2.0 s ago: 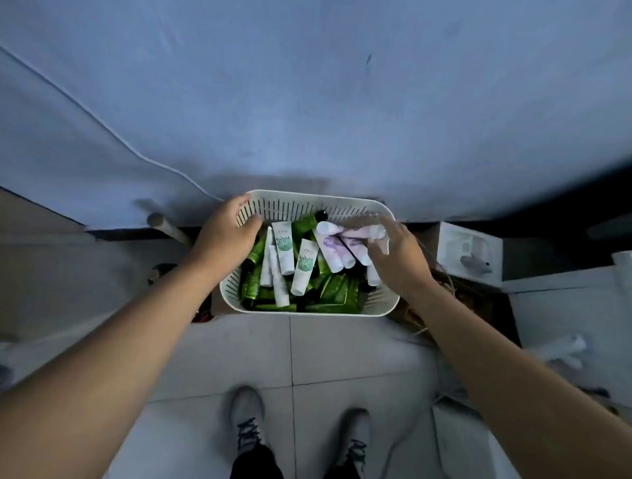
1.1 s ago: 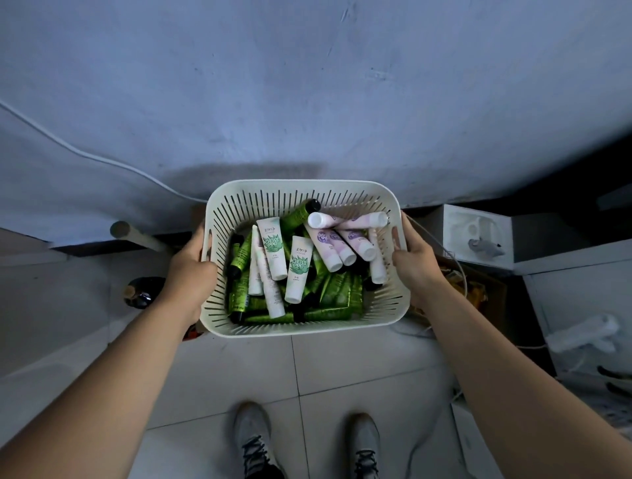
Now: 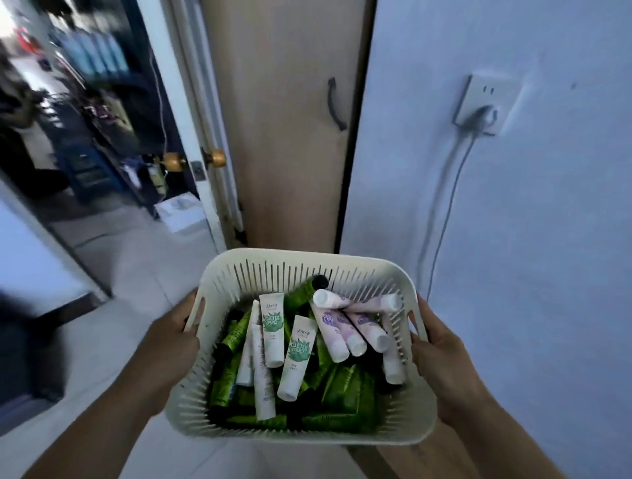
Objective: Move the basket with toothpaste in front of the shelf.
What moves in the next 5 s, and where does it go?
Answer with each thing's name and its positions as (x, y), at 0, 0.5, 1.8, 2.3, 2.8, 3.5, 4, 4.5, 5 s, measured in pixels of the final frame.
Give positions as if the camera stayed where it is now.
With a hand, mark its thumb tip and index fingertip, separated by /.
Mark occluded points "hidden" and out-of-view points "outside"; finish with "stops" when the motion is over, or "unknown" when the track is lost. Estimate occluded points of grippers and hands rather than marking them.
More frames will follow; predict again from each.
white slotted plastic basket: (303, 346) outside hidden hidden outside outside outside outside outside
white tube with green label: (273, 329) outside hidden hidden outside outside outside outside outside
white tube with green label: (297, 358) outside hidden hidden outside outside outside outside outside
white tube with green label: (263, 373) outside hidden hidden outside outside outside outside outside
white tube with green label: (248, 348) outside hidden hidden outside outside outside outside outside
white tube with green label: (391, 354) (36, 324) outside outside outside outside outside outside outside
white tube with purple label: (336, 301) outside hidden hidden outside outside outside outside outside
white tube with purple label: (330, 333) outside hidden outside outside outside outside outside outside
white tube with purple label: (349, 333) (29, 329) hidden outside outside outside outside outside outside
white tube with purple label: (376, 304) outside hidden hidden outside outside outside outside outside
white tube with purple label: (369, 331) (81, 312) outside outside outside outside outside outside outside
left hand: (198, 330)/(222, 289) outside unknown
right hand: (397, 331)/(398, 291) (125, 291)/(120, 267) outside outside outside outside outside outside outside

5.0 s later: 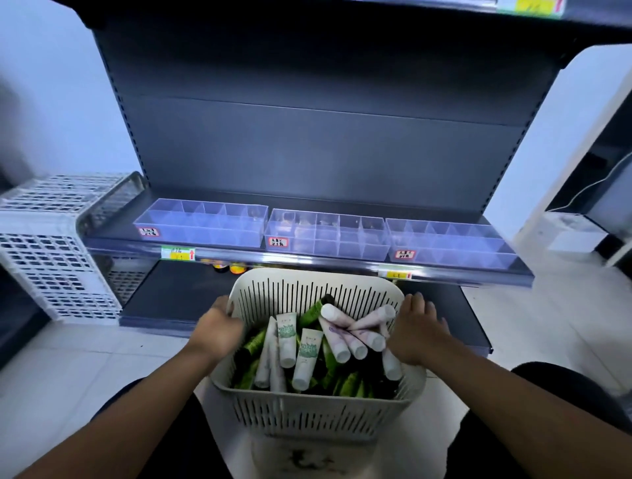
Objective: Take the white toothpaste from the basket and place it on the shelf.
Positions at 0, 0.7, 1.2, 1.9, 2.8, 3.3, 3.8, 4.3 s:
white slotted plastic basket: (316, 354) (321, 341) stops
white tube with green label: (287, 339) (288, 349) (293, 339) (248, 242) (148, 188) (146, 204) stops
white tube with purple label: (340, 317) (339, 316) (337, 308) (306, 237) (182, 178) (163, 190) (162, 191) (164, 195)
left hand: (236, 324)/(239, 309) (299, 332)/(286, 317) (303, 334)/(292, 310) (249, 219)/(250, 220) (132, 170)/(139, 168) (136, 191)/(143, 190) (138, 190)/(148, 187) (141, 198)/(130, 173)
right hand: (384, 335)/(410, 295) (329, 318)/(348, 321) (332, 317)/(342, 314) (296, 235)/(288, 227) (185, 166)/(189, 167) (160, 177)/(162, 185) (159, 174)/(168, 181) (212, 208)/(211, 205)

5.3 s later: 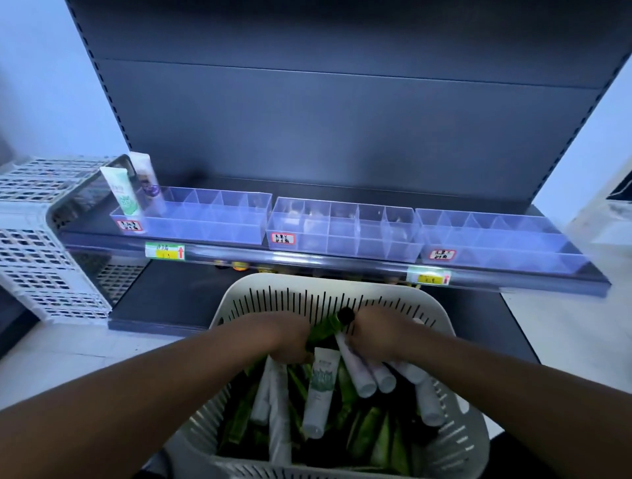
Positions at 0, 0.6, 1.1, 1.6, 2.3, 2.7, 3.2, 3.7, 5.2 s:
white tube with green label: (321, 391) (320, 396) (308, 419) (268, 331) (117, 179) (133, 190) (140, 192) (146, 195) (155, 199)
white tube with purple label: (355, 367) (353, 369) (342, 384) (321, 316) (174, 159) (165, 159) (171, 168) (174, 184) hidden
left hand: (314, 355)/(293, 354) (336, 373)/(331, 356) (321, 371)/(315, 371) (270, 303)/(271, 297) (121, 159)/(121, 157) (138, 166)/(139, 165) (143, 171)/(143, 175) (131, 166)/(151, 168) (185, 155)/(184, 158)
right hand: (346, 340)/(361, 345) (341, 349)/(348, 353) (331, 358)/(341, 360) (323, 281)/(329, 288) (185, 123)/(193, 139) (164, 129)/(170, 138) (169, 155)/(168, 162) (170, 158)/(176, 170) (228, 186)/(228, 188)

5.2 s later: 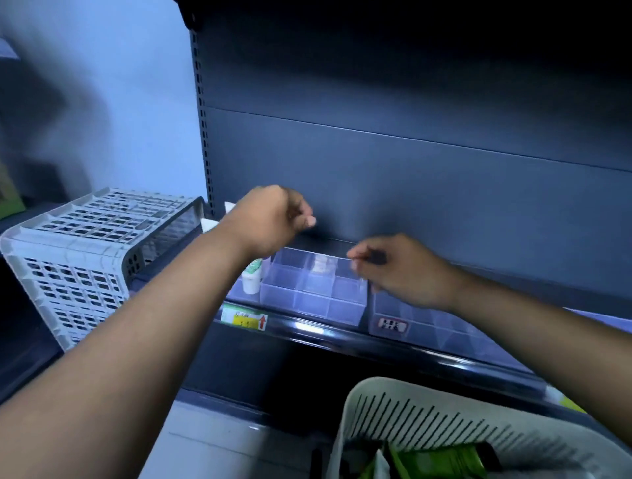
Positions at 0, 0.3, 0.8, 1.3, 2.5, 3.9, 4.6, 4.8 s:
white tube with green label: outside outside outside outside outside (278, 246) (287, 267) (287, 266)
white tube with purple label: outside outside outside outside outside (319, 208) (307, 227) (303, 229)
left hand: (308, 221)/(305, 224) (440, 364)/(425, 370) outside outside outside (275, 216)/(276, 216) (290, 232)/(295, 232) (288, 232)/(295, 232)
right hand: (353, 263)/(350, 264) (454, 347)/(444, 343) outside outside outside (327, 185)/(329, 187) (304, 232)/(306, 231) (301, 232)/(304, 231)

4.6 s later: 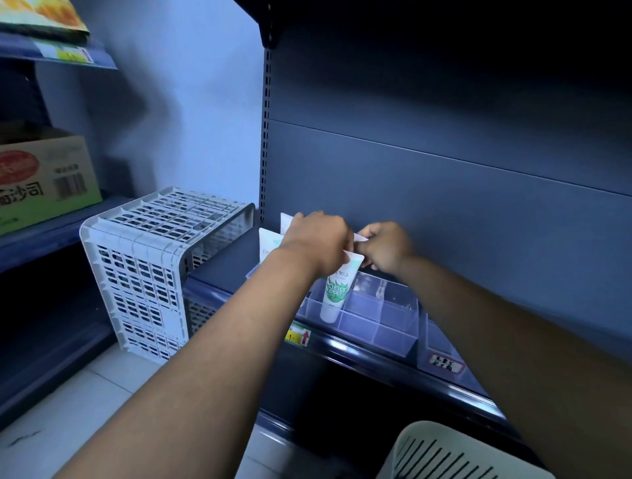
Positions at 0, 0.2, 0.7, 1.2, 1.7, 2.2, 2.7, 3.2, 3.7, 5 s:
white tube with green label: outside outside outside outside outside outside outside outside outside (376, 291)
white tube with purple label: outside outside outside outside outside outside outside outside outside (394, 248)
left hand: (345, 251)/(349, 251) (343, 251)/(349, 252) (338, 250)/(346, 246) (431, 326)/(410, 314) outside outside outside outside (571, 450)/(553, 429) (382, 260)/(381, 262)
right hand: (356, 251)/(358, 250) (352, 250)/(355, 250) (382, 268)/(387, 258) (540, 432)/(534, 412) outside outside outside outside outside/(615, 457) (391, 249)/(398, 264)

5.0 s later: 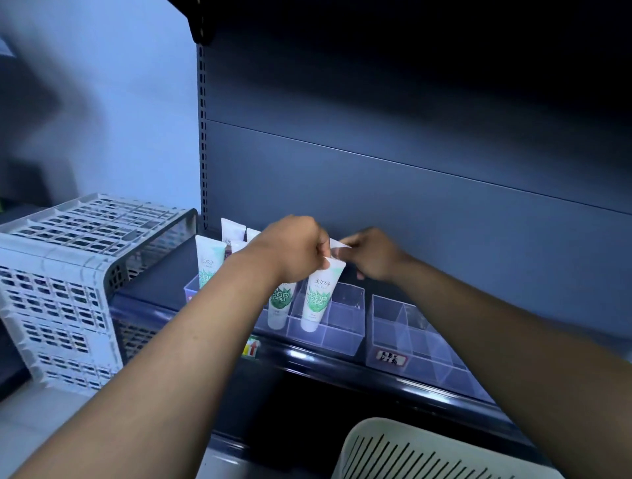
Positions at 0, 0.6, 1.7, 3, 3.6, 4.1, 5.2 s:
white tube with green label: outside outside outside outside outside (463, 391) (353, 288)
white tube with purple label: (338, 249) (331, 257) (332, 282) stops
white tube with purple label: outside outside outside outside (597, 420) (581, 411) (379, 259)
left hand: (325, 262)/(323, 264) (322, 267)/(322, 271) (461, 472)/(424, 459) outside outside (528, 405)/(508, 417) (365, 267)/(367, 268)
right hand: (335, 250)/(342, 265) (325, 247)/(325, 255) (546, 476)/outside outside outside/(623, 469) (592, 381)/(603, 442) (394, 232)/(399, 253)

